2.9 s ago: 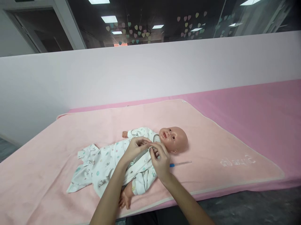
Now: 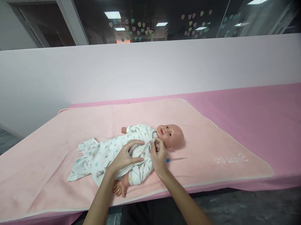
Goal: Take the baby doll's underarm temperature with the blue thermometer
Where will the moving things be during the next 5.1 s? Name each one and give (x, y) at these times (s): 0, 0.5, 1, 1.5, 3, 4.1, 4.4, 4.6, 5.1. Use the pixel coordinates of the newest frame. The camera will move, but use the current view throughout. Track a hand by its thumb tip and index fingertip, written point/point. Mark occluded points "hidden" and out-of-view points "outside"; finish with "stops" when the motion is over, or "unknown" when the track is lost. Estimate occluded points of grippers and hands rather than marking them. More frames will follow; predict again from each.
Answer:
left hand: (145, 159)/(146, 143) (139, 151)/(140, 146) (140, 150)/(140, 146) (140, 152)/(139, 146) (137, 152)/(138, 142) (127, 165)/(128, 159) (128, 164)/(129, 157) (128, 164)/(129, 157) (125, 163)/(127, 162)
right hand: (153, 143)/(152, 141) (146, 149)/(140, 145) (145, 149)/(140, 146) (143, 149)/(141, 149) (141, 154)/(140, 149) (140, 154)/(137, 150) (139, 153)/(138, 151) (141, 152)/(140, 150) (132, 161)/(127, 156)

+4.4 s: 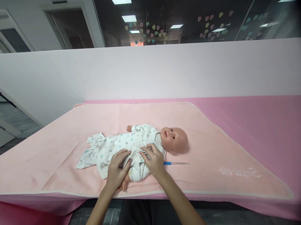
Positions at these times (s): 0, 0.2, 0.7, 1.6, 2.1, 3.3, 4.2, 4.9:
left hand: (130, 161)/(131, 154) (130, 160)/(131, 154) (127, 159)/(129, 158) (132, 160)/(133, 157) (132, 160)/(133, 158) (129, 161)/(132, 157) (122, 159)/(124, 157) (129, 158)/(131, 156)
right hand: (141, 152)/(140, 149) (143, 150)/(142, 149) (134, 158)/(129, 152) (136, 157)/(131, 155) (136, 157)/(131, 156) (138, 157)/(131, 156) (151, 162)/(144, 156) (186, 166)/(185, 168)

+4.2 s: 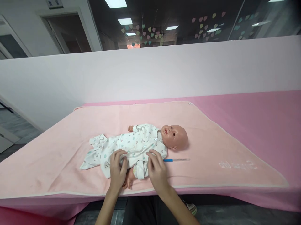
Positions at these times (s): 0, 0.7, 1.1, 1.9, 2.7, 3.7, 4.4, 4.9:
blue-capped thermometer: (176, 160) (180, 161) (178, 162) (201, 150) (210, 148) (210, 149) (177, 163) (180, 159)
left hand: (125, 158)/(128, 155) (132, 156)/(134, 154) (133, 157)/(134, 154) (131, 157)/(133, 154) (130, 157)/(128, 152) (130, 157)/(130, 155) (122, 151)/(125, 147) (155, 142)/(158, 140)
right hand: (154, 159)/(146, 153) (187, 161)/(186, 163) (188, 149)/(199, 162) (187, 143)/(201, 158) (188, 141)/(201, 156) (188, 143)/(198, 160) (186, 151)/(189, 165) (179, 147)/(178, 149)

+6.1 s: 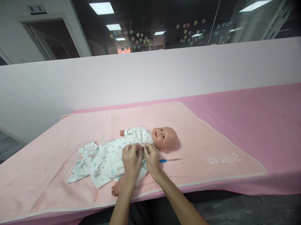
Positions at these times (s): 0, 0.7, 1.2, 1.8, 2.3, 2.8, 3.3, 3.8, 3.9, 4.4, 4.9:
blue-capped thermometer: (171, 160) (171, 160) (171, 160) (171, 160) (171, 160) (171, 160) (171, 160) (171, 160) (171, 160) (171, 160) (161, 136)
left hand: (141, 148)/(141, 148) (137, 150)/(138, 144) (136, 153)/(139, 153) (134, 154)/(136, 159) (136, 155)/(138, 159) (128, 161)/(128, 159) (120, 162)/(123, 159) (120, 164)/(121, 164) (116, 162)/(118, 161) (141, 151)/(142, 148) (128, 123)/(127, 122)
right hand: (146, 147)/(142, 146) (146, 146)/(144, 144) (139, 155)/(135, 148) (138, 154)/(135, 150) (139, 155)/(135, 149) (140, 154)/(135, 149) (125, 161)/(122, 157) (127, 159)/(127, 160) (129, 159)/(126, 155) (182, 161)/(180, 158) (174, 143)/(171, 143)

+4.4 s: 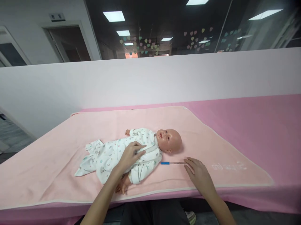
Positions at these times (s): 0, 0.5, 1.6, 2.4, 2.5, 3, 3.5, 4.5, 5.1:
blue-capped thermometer: (174, 163) (166, 137) hidden hidden hidden hidden hidden hidden hidden
left hand: (145, 150)/(147, 147) (135, 123)/(133, 122) (144, 143)/(143, 136) (127, 139)/(127, 137) (129, 131)/(129, 130) (135, 131)/(134, 132) (135, 132)/(136, 134) stops
right hand: (186, 165)/(183, 161) (179, 144)/(176, 144) (176, 129)/(172, 128) (158, 139)/(154, 140) (162, 132)/(160, 132) (174, 128)/(169, 131) (178, 129)/(174, 128) (175, 130)/(171, 130) (175, 130)/(169, 129)

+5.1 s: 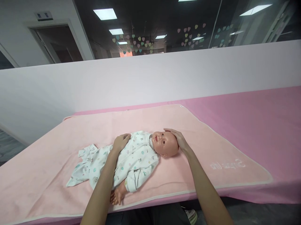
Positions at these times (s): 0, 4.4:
right hand: (171, 130)/(165, 130) (172, 136)/(169, 136)

